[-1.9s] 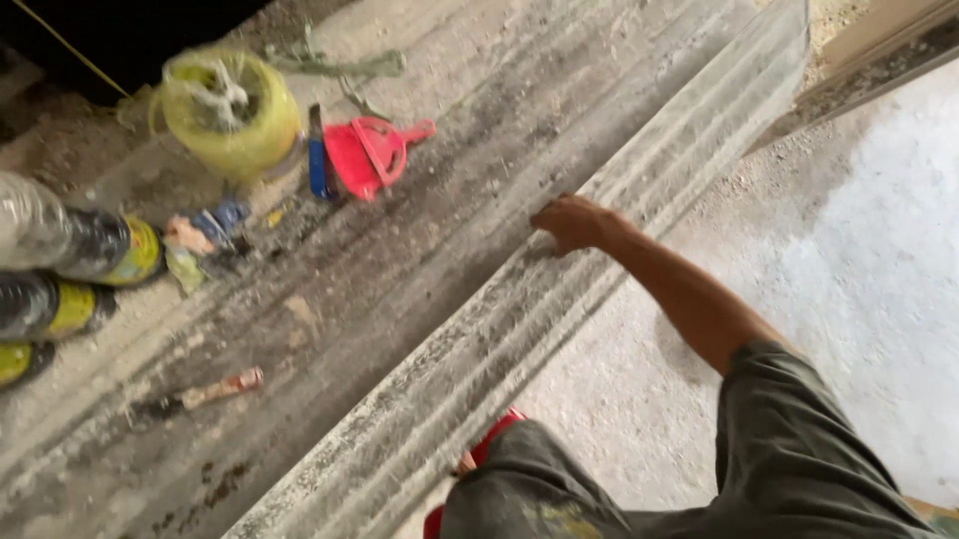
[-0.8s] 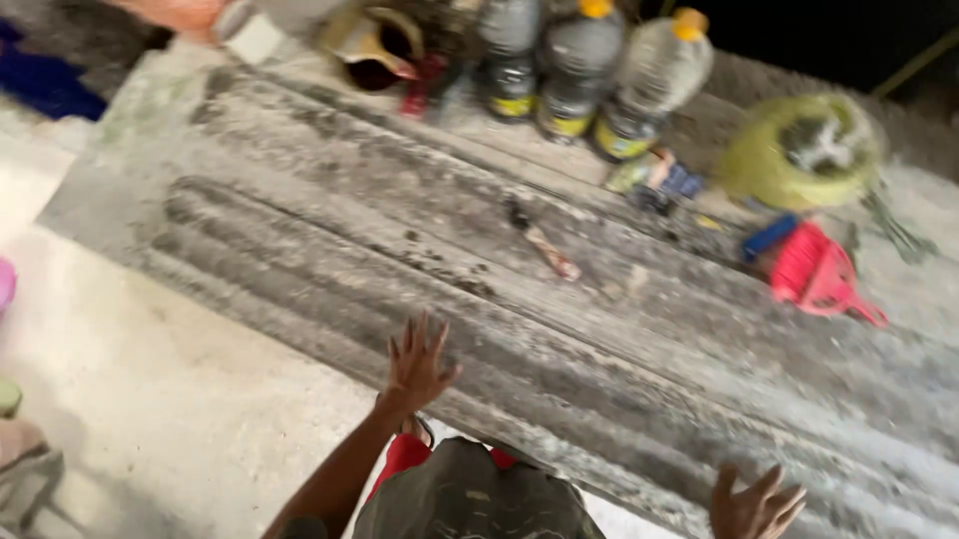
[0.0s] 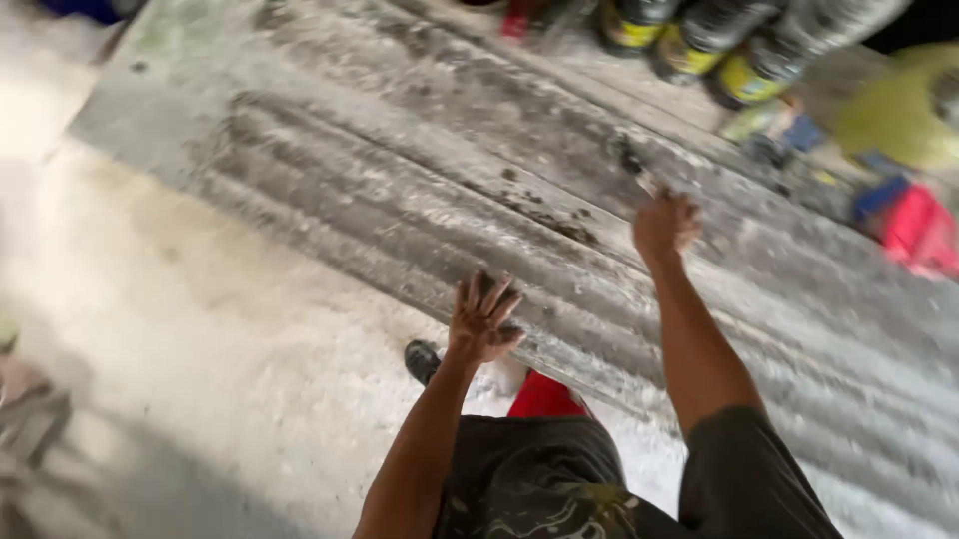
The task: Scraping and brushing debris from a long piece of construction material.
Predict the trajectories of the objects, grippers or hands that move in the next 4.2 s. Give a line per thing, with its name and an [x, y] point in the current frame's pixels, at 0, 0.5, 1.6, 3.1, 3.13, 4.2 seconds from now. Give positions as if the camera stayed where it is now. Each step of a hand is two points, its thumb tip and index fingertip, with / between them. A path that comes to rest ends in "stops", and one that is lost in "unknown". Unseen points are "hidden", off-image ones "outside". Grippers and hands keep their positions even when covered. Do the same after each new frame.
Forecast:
metal scraper with worn red handle: [644, 178] [773, 327] outside outside outside outside
left hand: [524, 337]/[520, 295] [528, 334]/[507, 302] outside outside outside outside
right hand: [643, 207]/[663, 191] [750, 357]/[785, 339] outside outside outside outside

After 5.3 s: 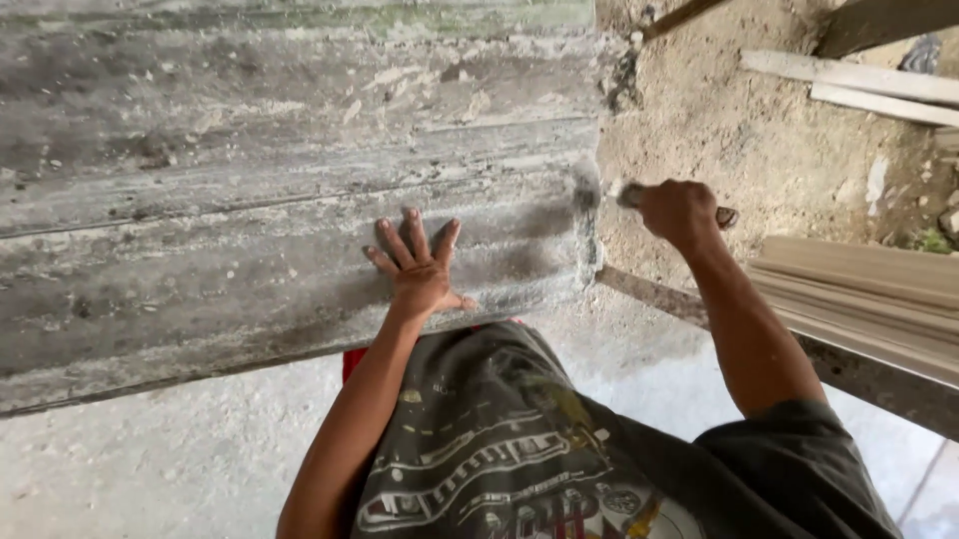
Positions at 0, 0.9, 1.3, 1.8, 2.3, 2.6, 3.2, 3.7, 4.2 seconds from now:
metal scraper with worn red handle: [667, 204] [625, 183] [635, 184] [653, 200] [584, 156] [601, 94] [650, 110] [539, 139] [670, 156]
left hand: [472, 310]/[450, 227] [471, 314]/[451, 231] [463, 324]/[447, 241] [464, 324]/[450, 241] [459, 327]/[447, 242] [458, 322]/[449, 239] [452, 328]/[448, 248] [463, 326]/[449, 245] [464, 323]/[446, 241]
right hand: [644, 212]/[651, 217] [609, 187]/[605, 178] [633, 152]/[630, 155] [654, 183]/[648, 173] [570, 149]/[577, 132] [580, 108]/[581, 106] [639, 141]/[641, 129] [553, 174]/[548, 162] [646, 171]/[648, 167]

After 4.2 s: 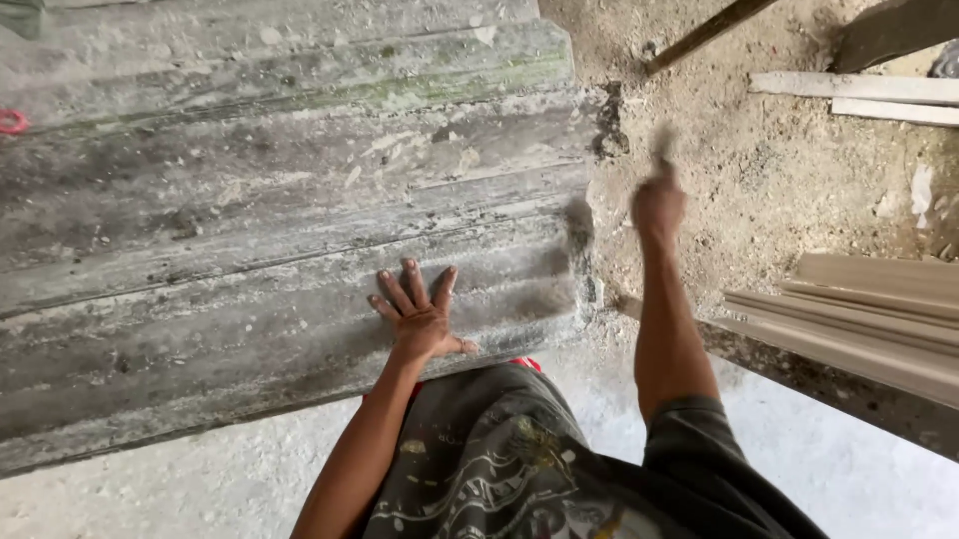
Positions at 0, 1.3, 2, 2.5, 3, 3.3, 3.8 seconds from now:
metal scraper with worn red handle: [662, 162] [616, 213] [578, 370] [641, 325] [429, 291] [272, 295] [14, 174]
left hand: [475, 351]/[450, 272] [474, 343]/[445, 265] [455, 347]/[427, 272] [300, 412]/[269, 386] [306, 502]/[293, 497] [276, 506]/[295, 519] [287, 532]/outside
right hand: [640, 179]/[642, 175] [607, 245]/[608, 228] [576, 369]/[590, 350] [622, 325]/[630, 328] [435, 310]/[430, 293] [300, 317]/[277, 291] [56, 168]/[33, 155]

